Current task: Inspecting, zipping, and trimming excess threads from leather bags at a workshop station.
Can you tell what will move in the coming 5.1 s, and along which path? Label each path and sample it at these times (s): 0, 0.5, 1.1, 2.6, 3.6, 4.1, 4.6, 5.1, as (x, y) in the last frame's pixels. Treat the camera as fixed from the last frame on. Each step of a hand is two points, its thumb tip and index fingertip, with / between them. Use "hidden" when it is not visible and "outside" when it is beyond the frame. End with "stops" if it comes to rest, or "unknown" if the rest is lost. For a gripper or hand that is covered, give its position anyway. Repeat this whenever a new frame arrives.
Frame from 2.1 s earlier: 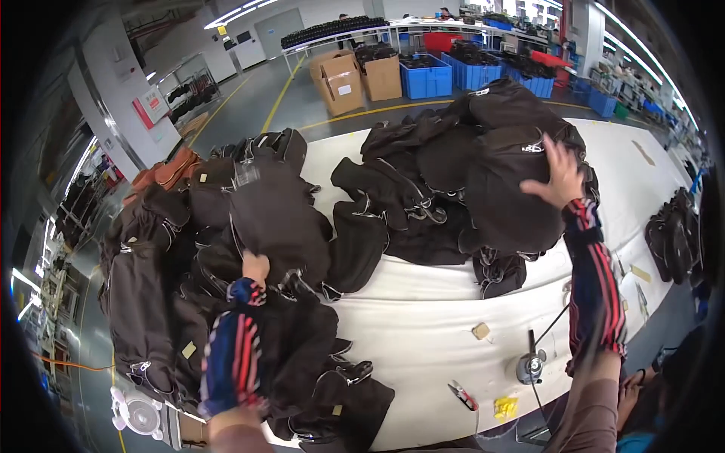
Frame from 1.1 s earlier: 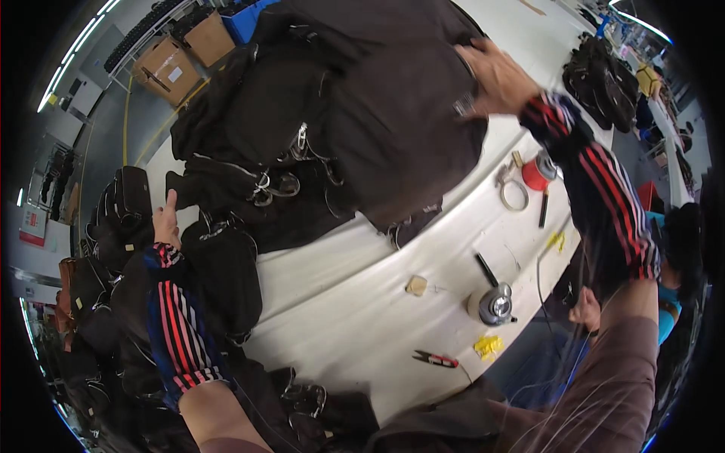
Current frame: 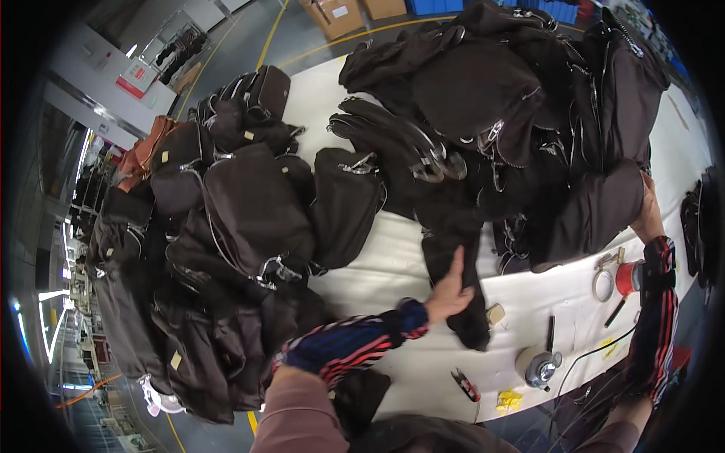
dark brown rounded zippered bag: (591, 215) (593, 216) (595, 206) (592, 231) (588, 221) (701, 193) (508, 284) (514, 274)
dark brown zippered bag: (455, 266) (504, 268) (504, 268) (504, 268) (504, 268) (504, 268) hidden hidden
dark brown bag with open zippers: (397, 147) (397, 147) (402, 205) (462, 293) stops
dark brown folded zippered bag: (379, 66) (379, 66) (379, 66) (399, 82) (389, 110) stops
dark brown flat zippered bag: (476, 96) (476, 96) (476, 96) (476, 96) (466, 82) (414, 186) (455, 347) hidden
left hand: (470, 282)/(452, 239) (406, 137)/(355, 120) (391, 223)/(390, 157) (385, 135)/(377, 130) (483, 141)/(463, 81) (361, 201)/(380, 166) (455, 389)/(466, 374) (504, 351)/(509, 294)
right hand: (623, 198)/(624, 168) (622, 205)/(626, 174) (623, 202)/(624, 168) (612, 218)/(618, 179) (619, 218)/(625, 181) unknown

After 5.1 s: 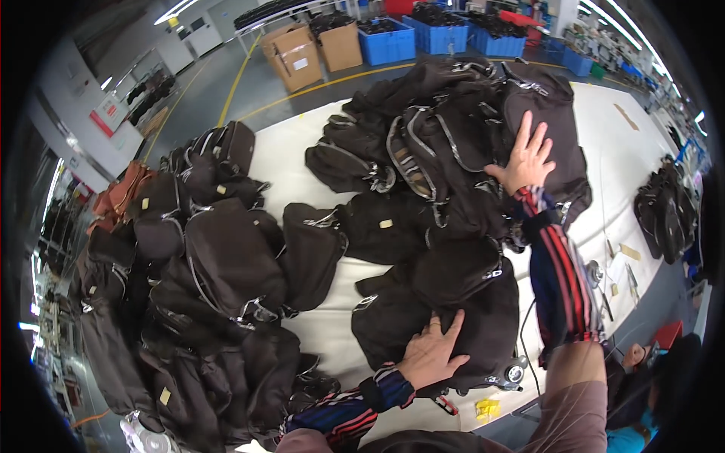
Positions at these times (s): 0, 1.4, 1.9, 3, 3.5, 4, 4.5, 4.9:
dark brown zippered bag with plaid lining: (544, 136) (457, 292) (446, 304) (410, 349) outside outside outside outside
dark brown rounded zippered bag: (459, 289) (439, 372) hidden hidden hidden hidden hidden hidden
left hand: (465, 356)/(459, 308) (385, 382)/(380, 350) (388, 307)/(386, 280) (314, 361)/(303, 357) outside outside outside outside
right hand: (496, 168)/(531, 111) (465, 356)/(444, 319) (465, 341)/(461, 299) (466, 413)/(465, 405) (520, 434)/(510, 425) (548, 374)/(529, 373) (540, 366)/(519, 361) (546, 381)/(526, 383)

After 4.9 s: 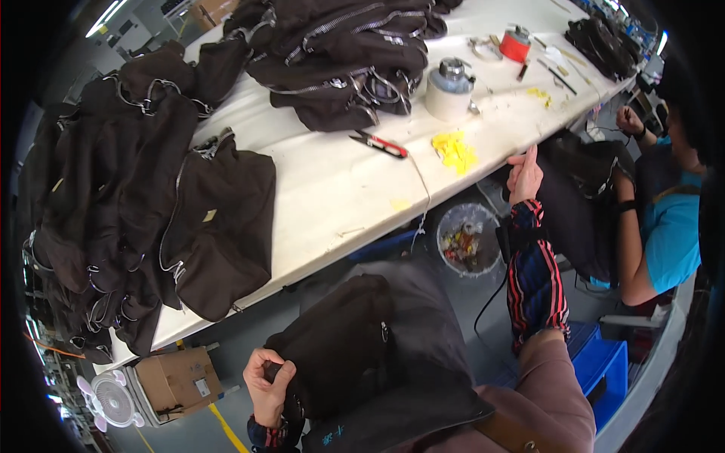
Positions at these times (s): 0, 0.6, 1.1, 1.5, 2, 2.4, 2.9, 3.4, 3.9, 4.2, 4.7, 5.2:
dark brown zippered bag with plaid lining: (334, 345) (332, 339) (308, 344) (309, 358) (285, 373) (293, 358) (347, 363) (343, 358) (342, 354) (342, 355) (354, 354) (352, 350)
left hand: (292, 364)/(280, 363) (282, 349)/(273, 347) (251, 361)/(247, 358) (256, 364)/(252, 358) (311, 393)/(270, 365) (320, 382)/(331, 362) (399, 384)/(416, 365) (401, 376)/(404, 365) (402, 373)/(405, 364) (403, 374)/(407, 364) (400, 372)/(413, 356) (393, 368)/(405, 351)
right hand: (531, 145)/(507, 161) (417, 323)/(410, 297) (385, 309)/(369, 281) (364, 326)/(355, 322) (338, 400)/(340, 399) (369, 382)/(371, 380) (433, 335)/(433, 329) (419, 365)/(411, 355) (421, 367)/(416, 355) (423, 364)/(417, 356) (458, 296)/(454, 298) (475, 165)/(475, 160)

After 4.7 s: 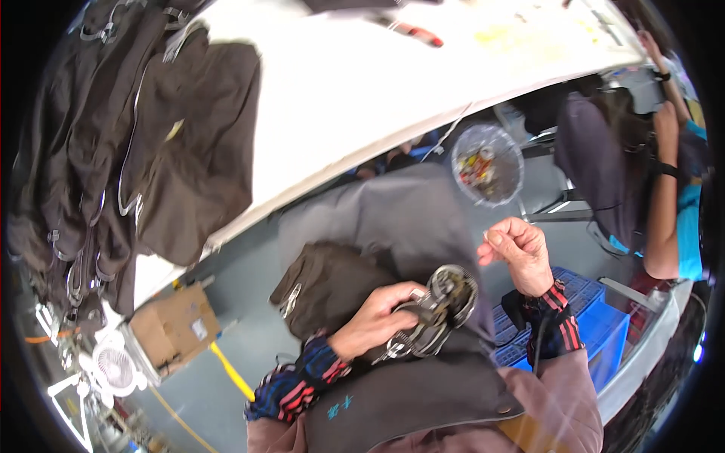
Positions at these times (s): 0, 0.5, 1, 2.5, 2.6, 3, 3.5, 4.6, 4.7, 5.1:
dark brown zippered bag with plaid lining: (362, 297) (360, 291) (353, 296) (352, 304) (353, 304) (349, 304) (354, 300) (382, 293) (381, 293) (377, 289)
left hand: (418, 321)/(433, 301) (409, 315)/(424, 295) (414, 315)/(426, 287) (438, 311)/(438, 322) (438, 311)/(439, 321) (438, 307)/(443, 310) (435, 299)/(435, 303) (415, 327)/(393, 339) (418, 335)/(395, 342) (430, 348)/(422, 349)
right hand: (494, 233)/(488, 235) (522, 79)/(523, 73) (501, 207)/(499, 217) (425, 280)/(418, 292) (425, 280)/(418, 291) (437, 323)/(461, 319) (447, 292)/(448, 309) (465, 325)/(466, 341) (465, 325)/(467, 342) (454, 330)/(463, 339)

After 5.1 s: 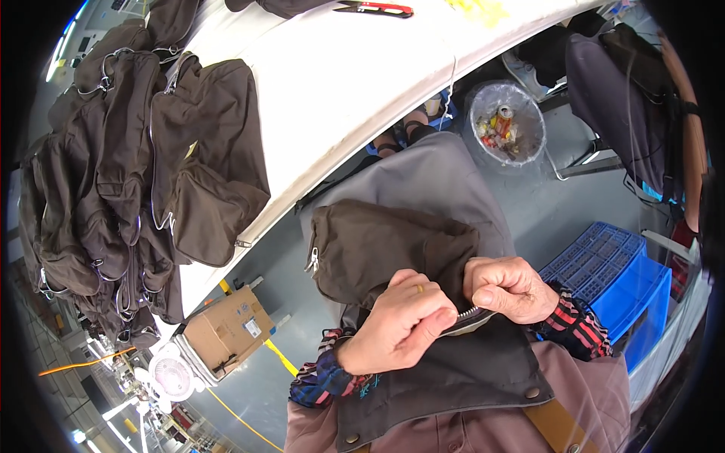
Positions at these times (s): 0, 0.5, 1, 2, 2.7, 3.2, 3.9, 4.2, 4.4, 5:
dark brown zippered bag with plaid lining: (394, 260) (408, 238) (374, 209) (429, 216) (430, 299) (451, 300) (455, 295) (448, 291) (453, 290) (444, 301)
left hand: (453, 316)/(446, 318) (387, 208)/(382, 183) (292, 193)/(312, 173) (386, 238)/(418, 205) (450, 292)/(462, 284) (479, 276)/(491, 265) (480, 271)/(492, 254) (477, 268)/(485, 253) (476, 269)/(485, 254) (469, 279)/(482, 262)
right hand: (474, 296)/(487, 304) (461, 112)/(428, 136) (431, 277)/(444, 227) (459, 318)/(477, 295) (483, 205)/(489, 194) (510, 273)/(509, 257) (520, 222)/(514, 221) (542, 57)/(538, 54) (511, 18)/(511, 13) (496, 259)/(474, 215)

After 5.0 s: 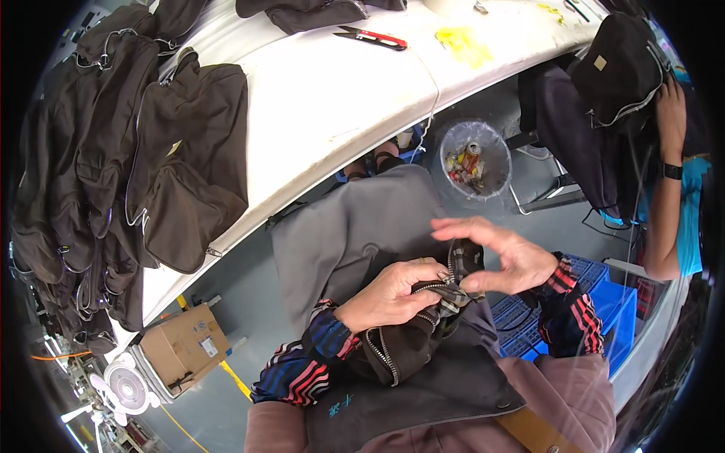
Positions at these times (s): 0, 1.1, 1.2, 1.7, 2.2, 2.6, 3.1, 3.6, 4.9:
dark brown zippered bag with plaid lining: (413, 319) (415, 325) (416, 324) (436, 324) (433, 286) (430, 285) (429, 292) (423, 301) (416, 254)
left hand: (438, 298)/(451, 282) (445, 276)/(450, 290) (442, 266)/(453, 282) (471, 265)/(474, 236) (445, 298)/(463, 258) (449, 295)/(463, 254) (435, 263)/(435, 232) (421, 268)/(439, 265) (407, 267)/(399, 226)
right hand: (465, 277)/(445, 236) (455, 246)/(420, 249) (460, 250)/(437, 247) (474, 299)/(484, 273) (478, 272)/(489, 257) (488, 269)/(487, 254) (473, 256)/(466, 233) (468, 262)/(455, 257) (476, 229)/(503, 185)

